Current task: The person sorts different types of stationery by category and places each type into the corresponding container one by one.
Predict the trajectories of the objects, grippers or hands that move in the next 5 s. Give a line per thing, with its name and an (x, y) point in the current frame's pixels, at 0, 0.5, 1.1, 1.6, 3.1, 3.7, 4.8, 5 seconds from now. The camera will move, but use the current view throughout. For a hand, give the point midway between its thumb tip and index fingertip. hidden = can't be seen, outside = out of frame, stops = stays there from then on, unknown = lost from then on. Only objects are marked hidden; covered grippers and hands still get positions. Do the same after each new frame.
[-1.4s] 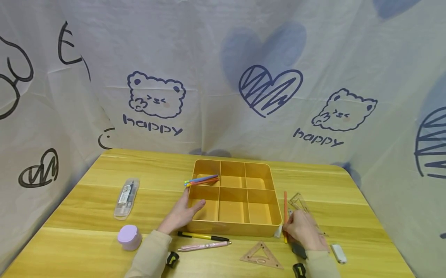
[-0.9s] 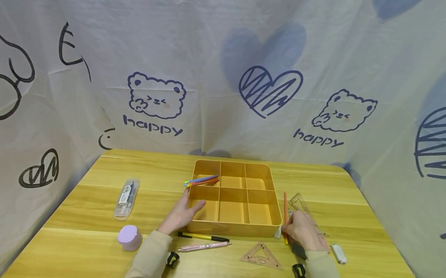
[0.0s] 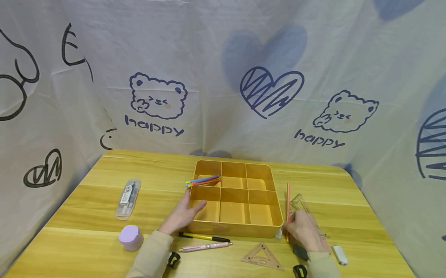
orange pencil with yellow end: (288, 212) (291, 198) (291, 189) (289, 184) (241, 180) (211, 178) (206, 182) (206, 182)
right hand: (284, 222) (283, 209) (285, 197) (286, 191) (238, 180) (210, 179) (280, 189) (281, 194)

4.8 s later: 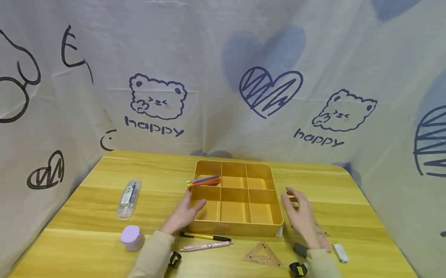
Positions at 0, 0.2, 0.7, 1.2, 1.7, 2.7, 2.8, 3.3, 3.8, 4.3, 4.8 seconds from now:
clear narrow triangle ruler: (299, 202) (299, 202) (299, 202) (299, 202) (299, 202) (300, 204) (300, 203) (298, 201) (298, 201) (300, 185) (282, 172)
right hand: (280, 188) (281, 193) (285, 204) (287, 208) (292, 209) (299, 202) (297, 204) (296, 204) (296, 205) (299, 186) (279, 173)

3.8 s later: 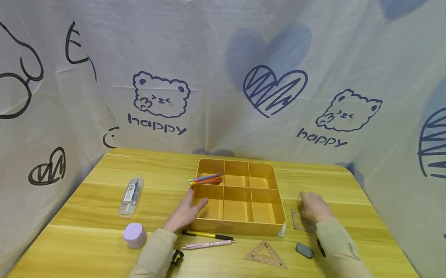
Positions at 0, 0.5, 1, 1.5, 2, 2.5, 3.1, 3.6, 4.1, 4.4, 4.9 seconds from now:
clear narrow triangle ruler: (301, 201) (304, 185) (286, 172) (261, 170) (250, 177) (233, 183) stops
right hand: (298, 205) (301, 186) (282, 172) (260, 171) (250, 175) (251, 173) (295, 191) (298, 219) stops

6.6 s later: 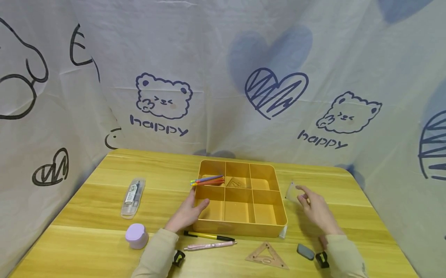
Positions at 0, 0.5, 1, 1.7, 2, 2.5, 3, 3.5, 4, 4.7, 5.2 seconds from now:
translucent lilac triangle ruler: (295, 195) (283, 179) (258, 180) (239, 184) stops
right hand: (291, 189) (281, 175) (259, 176) (253, 181) (260, 189) (267, 229) (262, 254) (254, 256) (250, 257) (254, 255) (254, 251)

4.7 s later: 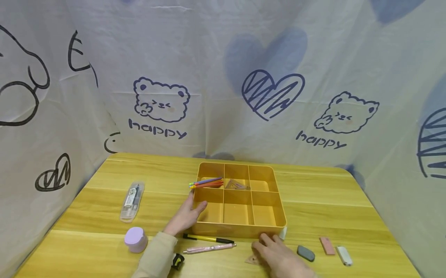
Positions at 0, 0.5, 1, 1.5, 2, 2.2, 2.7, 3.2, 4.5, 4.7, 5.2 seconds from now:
brown triangle ruler: (259, 258) (258, 258) (259, 258) (261, 258) (263, 255) (262, 251) (261, 238) (252, 216) (237, 181) stops
right hand: (253, 256) (253, 253) (260, 254) (262, 259) (256, 252) (255, 247) (251, 231) (248, 213) (238, 180) (237, 181) (230, 177)

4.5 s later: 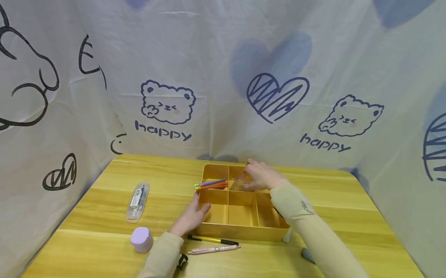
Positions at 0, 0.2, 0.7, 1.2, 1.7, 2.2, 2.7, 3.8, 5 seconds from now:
right hand: (242, 181) (241, 183) (234, 178) (253, 188) (287, 209) (295, 231) (281, 233) (282, 232) (282, 227)

